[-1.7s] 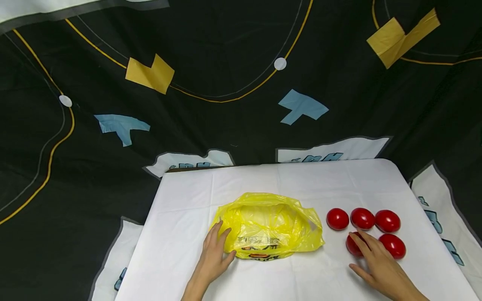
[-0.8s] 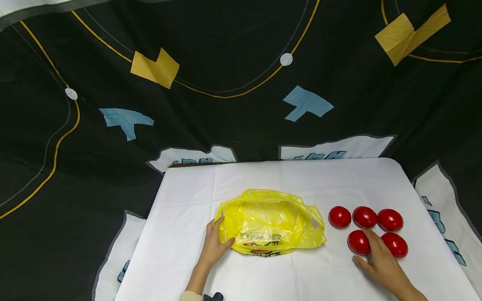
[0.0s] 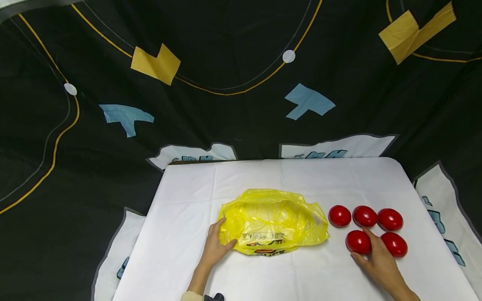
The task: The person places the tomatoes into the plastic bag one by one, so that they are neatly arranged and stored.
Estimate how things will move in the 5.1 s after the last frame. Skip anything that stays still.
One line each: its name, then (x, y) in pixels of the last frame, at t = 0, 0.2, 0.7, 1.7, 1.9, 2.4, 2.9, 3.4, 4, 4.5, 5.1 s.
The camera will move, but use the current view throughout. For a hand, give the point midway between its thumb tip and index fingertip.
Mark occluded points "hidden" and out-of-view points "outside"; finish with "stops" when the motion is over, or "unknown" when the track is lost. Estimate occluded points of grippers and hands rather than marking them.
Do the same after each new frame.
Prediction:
red tomato: (359, 242) (358, 243) (357, 245) (339, 241) (331, 240) (312, 237) (292, 233) (280, 232) (269, 232) (260, 231) (254, 233)
right hand: (350, 242) (351, 242) (349, 244) (330, 239) (323, 238) (304, 236) (284, 233) (273, 231) (262, 231) (253, 231) (247, 231)

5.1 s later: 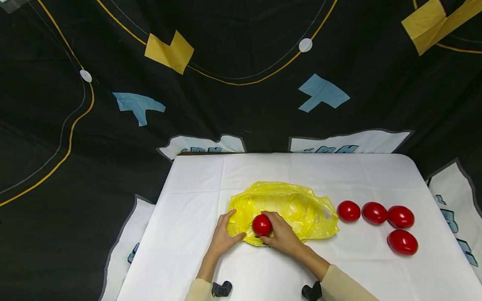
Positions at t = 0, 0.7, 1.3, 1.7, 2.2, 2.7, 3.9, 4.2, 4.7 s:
right hand: (255, 223) (250, 223) (251, 223) (251, 223) (261, 221) (281, 221) (337, 233) (352, 234) (380, 234)

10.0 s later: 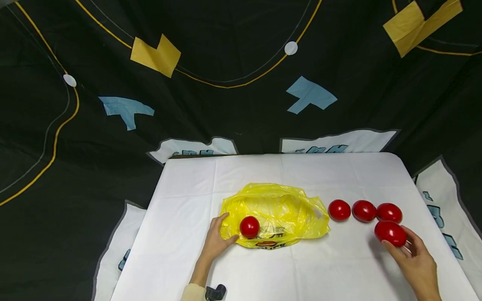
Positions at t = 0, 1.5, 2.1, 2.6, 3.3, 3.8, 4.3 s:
red tomato: (390, 233) (321, 225) (301, 227) (287, 227) (278, 223) (274, 223) (273, 225)
right hand: (388, 231) (314, 224) (295, 227) (281, 226) (272, 223) (268, 222) (266, 223)

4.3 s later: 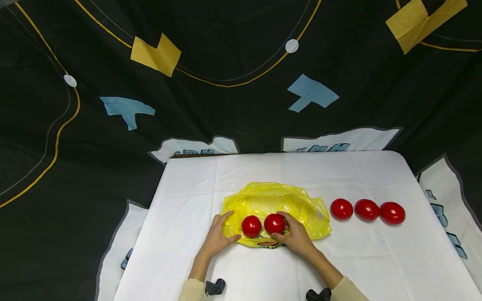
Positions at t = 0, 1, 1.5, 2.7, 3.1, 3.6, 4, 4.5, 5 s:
right hand: (268, 223) (267, 224) (267, 224) (278, 224) (285, 224) (305, 225) (333, 224) (360, 221) (391, 215)

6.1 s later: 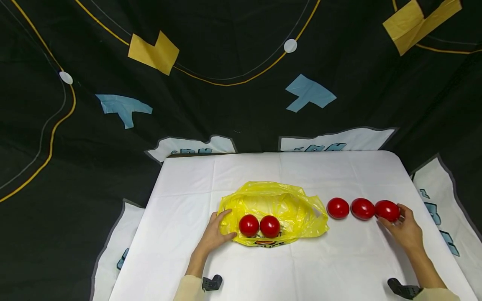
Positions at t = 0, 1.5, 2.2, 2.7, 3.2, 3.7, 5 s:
red tomato: (387, 211) (379, 205) (335, 207) (315, 211) (300, 219) (294, 221) (291, 224)
right hand: (384, 211) (374, 205) (329, 209) (309, 212) (294, 219) (287, 221) (285, 224)

